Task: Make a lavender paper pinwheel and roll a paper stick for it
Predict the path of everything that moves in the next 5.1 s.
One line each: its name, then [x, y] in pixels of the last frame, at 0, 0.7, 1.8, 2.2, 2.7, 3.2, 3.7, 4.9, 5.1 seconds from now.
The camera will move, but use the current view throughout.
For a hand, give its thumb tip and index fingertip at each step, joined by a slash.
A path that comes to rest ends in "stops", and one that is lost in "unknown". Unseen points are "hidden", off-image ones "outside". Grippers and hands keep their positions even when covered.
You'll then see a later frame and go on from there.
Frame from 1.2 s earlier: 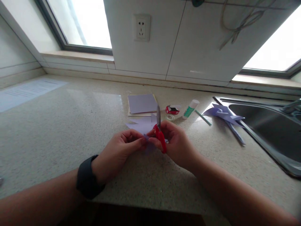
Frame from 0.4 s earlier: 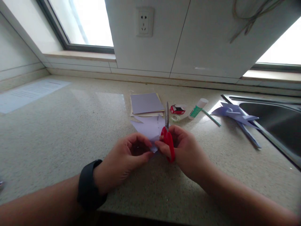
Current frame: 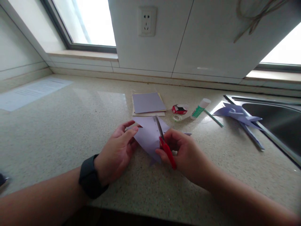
red-handled scissors: [164, 141] [162, 145] [167, 138] [165, 134] [165, 134] [165, 135] [167, 133] [181, 154] [180, 154]
lavender paper square with diagonal cuts: [151, 136] [149, 134] [152, 130] stops
left hand: [138, 127]/[135, 120] [139, 126]/[134, 115] [153, 142]/[151, 138] [154, 144]/[152, 139] [154, 144]/[148, 136] [152, 143]/[145, 137] [156, 146]/[151, 142] [148, 138]/[141, 133] [147, 137]/[140, 133]
right hand: [155, 154]/[163, 149] [155, 156]/[163, 153] [154, 152]/[163, 145] [153, 149]/[162, 143] [153, 149]/[162, 144] [153, 149]/[162, 144] [153, 147]/[163, 143] [176, 169]/[189, 162] [174, 168]/[187, 162]

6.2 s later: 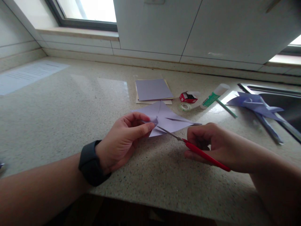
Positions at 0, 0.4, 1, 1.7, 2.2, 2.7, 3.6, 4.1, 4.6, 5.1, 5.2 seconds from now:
red-handled scissors: [189, 144] [189, 143] [189, 144] [190, 144] [190, 145] [190, 145] [174, 147] [171, 148] [170, 147] [171, 146] [172, 144]
left hand: [156, 125]/[148, 121] [157, 126]/[148, 121] [157, 127]/[148, 121] [158, 125]/[150, 122] [158, 126]/[149, 122] [157, 126]/[149, 121] [150, 116]/[145, 109] stops
right hand: [183, 158]/[199, 153] [184, 157]/[198, 153] [184, 158]/[199, 154] [184, 160]/[199, 155] [184, 159]/[200, 156] [185, 159]/[199, 156] [165, 155]/[181, 158] [163, 156]/[179, 161] [163, 153]/[179, 161] [169, 149]/[183, 158] [171, 148]/[185, 156]

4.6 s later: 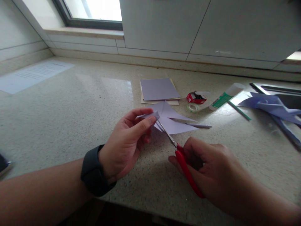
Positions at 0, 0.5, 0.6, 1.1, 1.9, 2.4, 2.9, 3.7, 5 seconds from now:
red-handled scissors: [179, 152] [179, 150] [180, 148] [202, 132] [198, 122] [200, 122] [196, 125] [190, 131] [194, 129]
left hand: [158, 118]/[153, 111] [157, 118]/[151, 112] [157, 118]/[151, 112] [159, 119]/[152, 113] [174, 130]/[167, 127] [174, 132]/[170, 130] [174, 131]/[168, 131] [176, 134]/[169, 135] [172, 130]/[165, 131]
right hand: [171, 158]/[189, 168] [178, 154]/[193, 164] [180, 153]/[196, 163] [191, 141]/[204, 146] [169, 140]/[183, 131] [172, 137]/[184, 133] [170, 139]/[185, 136] [169, 150]/[182, 139] [174, 145]/[190, 142]

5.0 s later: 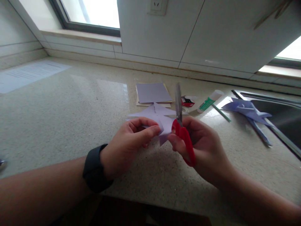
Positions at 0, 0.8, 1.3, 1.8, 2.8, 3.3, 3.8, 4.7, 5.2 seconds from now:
red-handled scissors: [180, 127] [194, 153] [193, 152] [193, 153] [198, 157] [200, 157] [201, 120] [194, 120] [189, 123]
lavender paper square with diagonal cuts: [158, 119] [161, 122] [162, 125] [162, 126] [165, 128] [163, 127] [163, 124] [160, 142] [160, 148]
left hand: [163, 127]/[157, 129] [161, 131]/[154, 131] [161, 133]/[155, 132] [162, 135]/[155, 133] [163, 139]/[158, 138] [162, 136]/[157, 134] [162, 143]/[160, 134] [155, 142]/[156, 141] [158, 138]/[156, 143]
right hand: [164, 140]/[177, 138] [192, 170]/[202, 161] [192, 169]/[201, 161] [192, 170]/[202, 162] [196, 174]/[206, 164] [195, 173]/[208, 162] [189, 130]/[196, 132] [185, 128]/[194, 128] [180, 132]/[189, 131]

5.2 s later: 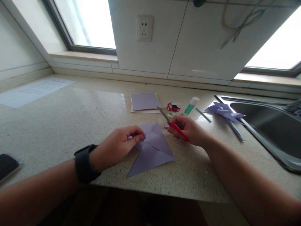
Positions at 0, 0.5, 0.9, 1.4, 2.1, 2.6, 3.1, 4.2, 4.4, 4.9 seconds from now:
red-handled scissors: [172, 124] [170, 124] [169, 125] [169, 126] [172, 122] [173, 120] [172, 122] [172, 121] [175, 118] [177, 119]
lavender paper square with diagonal cuts: [150, 146] [150, 148] [151, 148] [145, 168] [148, 146] [150, 145] [150, 145] [158, 137] [157, 135] [151, 125]
left hand: [146, 137]/[146, 141] [144, 135]/[148, 137] [145, 135]/[150, 135] [147, 135]/[153, 131] [131, 132]/[142, 124] [122, 148]/[114, 143] [125, 167]/[122, 153] [151, 142]/[149, 144] [147, 137]/[145, 139] [140, 130]/[137, 129]
right hand: [165, 132]/[173, 131] [163, 128]/[172, 130] [163, 129]/[171, 130] [162, 130]/[170, 131] [165, 128]/[172, 127] [166, 126]/[173, 126] [166, 127]/[173, 127] [165, 127]/[172, 127] [168, 123]/[175, 124] [168, 122]/[174, 126]

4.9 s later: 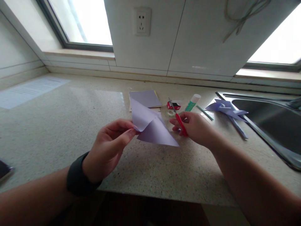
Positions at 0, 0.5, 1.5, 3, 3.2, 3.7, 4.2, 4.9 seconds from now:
red-handled scissors: [178, 117] [183, 108] [178, 112] [160, 120] [158, 123] [160, 122] [158, 123] [157, 125]
lavender paper square with diagonal cuts: [150, 125] [155, 120] [155, 117] [148, 122] [148, 123] [149, 123] [148, 124] [147, 125]
left hand: [138, 131]/[135, 130] [144, 132]/[140, 131] [147, 133]/[148, 126] [149, 128]/[146, 132] [151, 131]/[145, 132] [153, 132]/[145, 127] [152, 132]/[146, 127] [152, 139]/[148, 136]
right hand: [168, 120]/[175, 125] [171, 118]/[177, 112] [172, 117]/[176, 113] [148, 128]/[156, 128] [146, 133]/[155, 131] [147, 133]/[156, 129] [146, 137]/[155, 131] [146, 140]/[155, 133]

